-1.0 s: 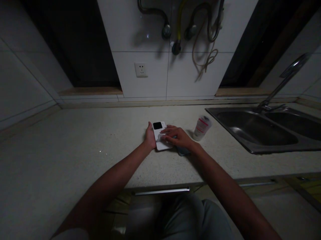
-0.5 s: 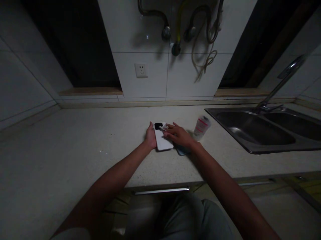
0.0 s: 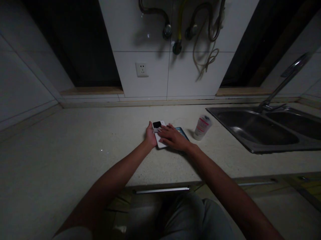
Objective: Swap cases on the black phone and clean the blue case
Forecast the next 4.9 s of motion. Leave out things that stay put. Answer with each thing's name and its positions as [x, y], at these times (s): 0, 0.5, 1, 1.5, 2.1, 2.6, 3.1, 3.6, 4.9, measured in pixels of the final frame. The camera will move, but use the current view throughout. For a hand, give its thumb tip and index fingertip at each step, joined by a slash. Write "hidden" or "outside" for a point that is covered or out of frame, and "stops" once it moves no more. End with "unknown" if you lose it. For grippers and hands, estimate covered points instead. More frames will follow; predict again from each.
black phone with white back: [160, 135] [159, 132] [157, 132] [157, 132] [158, 132] [160, 135] [163, 132] [168, 130] [173, 141]
small white wipe: [158, 131] [160, 148] [161, 137] [162, 134] [159, 139] [170, 128] hidden hidden hidden
left hand: [152, 122]/[165, 122] [148, 123]/[162, 121] [147, 123]/[160, 122] [148, 123]/[161, 122] [149, 122]/[164, 123] [156, 121]/[164, 125] [160, 120]/[163, 127] [164, 124]/[164, 125] [170, 136]/[168, 140]
right hand: [160, 142]/[155, 136] [163, 148]/[165, 154] [165, 139]/[161, 141] [166, 139]/[161, 136] [163, 141]/[159, 139] [174, 124]/[173, 129] [165, 137]/[165, 135] [174, 131]/[174, 134] [182, 135]/[182, 136]

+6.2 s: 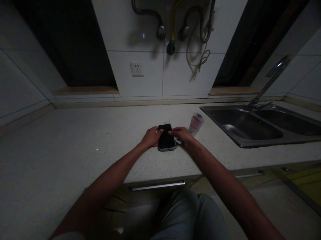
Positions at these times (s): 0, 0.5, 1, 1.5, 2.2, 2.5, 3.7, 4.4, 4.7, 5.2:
black phone with white back: [166, 137] [164, 133] [161, 132] [163, 133] [163, 132] [164, 132] [163, 129] [159, 137] stops
blue phone case: [167, 139] [164, 137] [162, 136] [164, 135] [163, 134] [164, 134] [163, 131] [159, 139] stops
left hand: [164, 131]/[163, 131] [161, 126]/[159, 130] [159, 125]/[157, 128] [160, 125]/[158, 129] [160, 126]/[159, 129] [160, 126]/[158, 129] [162, 136]/[162, 135] [157, 129]/[151, 138] stops
right hand: [167, 132]/[172, 134] [168, 128]/[170, 132] [173, 128]/[171, 130] [173, 128]/[171, 126] [165, 134]/[169, 137] [165, 132]/[169, 136] [165, 132]/[167, 136] [162, 138]/[165, 143] [164, 137]/[166, 144] [165, 137]/[167, 141]

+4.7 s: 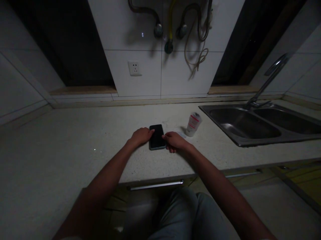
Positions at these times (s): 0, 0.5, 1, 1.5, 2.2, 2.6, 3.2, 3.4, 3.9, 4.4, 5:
black phone with white back: [157, 137] [157, 138] [157, 138] [157, 138] [156, 137] [153, 132] [157, 134] [157, 135] [157, 134] [157, 133] [154, 130]
blue phone case: [157, 138] [157, 139] [157, 139] [157, 139] [156, 139] [153, 134] [157, 136] [157, 136] [157, 135] [157, 134] [154, 131]
left hand: [154, 130]/[149, 137] [154, 129]/[149, 137] [143, 127]/[142, 129] [151, 127]/[147, 131] [158, 135]/[153, 131] [156, 130]/[158, 127] [156, 122]/[165, 128] [155, 121]/[164, 127] [149, 120]/[163, 125] [145, 120]/[163, 125] [142, 118]/[158, 121]
right hand: [162, 137]/[164, 144] [163, 137]/[165, 140] [174, 125]/[173, 131] [172, 125]/[172, 130] [166, 133]/[166, 134] [167, 130]/[164, 129] [167, 127]/[165, 125] [167, 127]/[166, 125] [167, 128]/[168, 124] [167, 127]/[168, 128] [160, 135]/[164, 139]

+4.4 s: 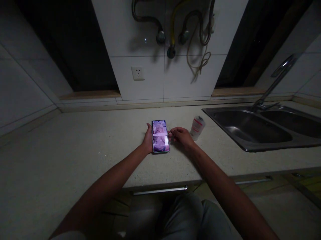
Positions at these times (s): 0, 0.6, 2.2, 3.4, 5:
blue phone case: [160, 137] [157, 135] [157, 134] [156, 131] [163, 135]
right hand: [171, 130]/[171, 132] [163, 139]/[167, 143] [165, 134]/[166, 140] [161, 142]/[161, 140] [175, 129]/[173, 130]

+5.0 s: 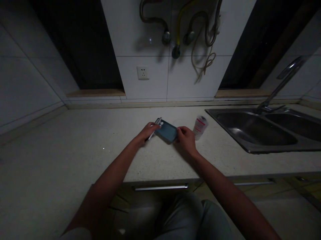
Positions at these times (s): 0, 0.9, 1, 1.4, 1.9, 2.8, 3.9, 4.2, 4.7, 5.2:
blue phone case: [167, 131] [164, 135] stops
small white wipe: [185, 135] [185, 135] [185, 135] [185, 135] [178, 136] [173, 135] [170, 135] [170, 135] [171, 136] [170, 138]
white and pink cleanser tube: [200, 127] [200, 127] [200, 127] [200, 127] [200, 127] [200, 127] [200, 127] [200, 127] [207, 125] [199, 125]
right hand: [177, 128]/[176, 129] [171, 140]/[170, 134] [171, 141]/[169, 135] [169, 143]/[167, 136] [176, 136]/[178, 136] [175, 131]/[176, 135] [184, 123]/[185, 127] [207, 124]/[209, 120] [199, 123]/[215, 119] [193, 123]/[195, 123]

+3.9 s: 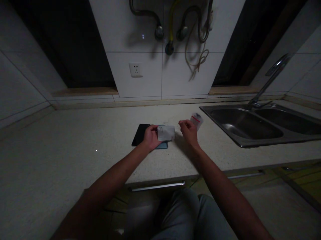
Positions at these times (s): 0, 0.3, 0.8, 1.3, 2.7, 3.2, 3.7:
small white wipe: [166, 133] [166, 134] [167, 135] [166, 136] [162, 149] [162, 148] [168, 139]
white and pink cleanser tube: [196, 123] [196, 123] [202, 122] [194, 122] [179, 125] [178, 126] [186, 124]
left hand: [158, 127]/[161, 126] [159, 128]/[162, 127] [162, 130]/[165, 128] [164, 129]/[166, 129] [176, 132]/[173, 134] [173, 133]/[172, 135] [168, 125]/[169, 128]
right hand: [180, 121]/[180, 125] [202, 121]/[204, 117] [194, 120]/[209, 117] [188, 120]/[190, 121] [179, 122]/[180, 124] [180, 122]/[178, 124] [195, 118]/[194, 118]

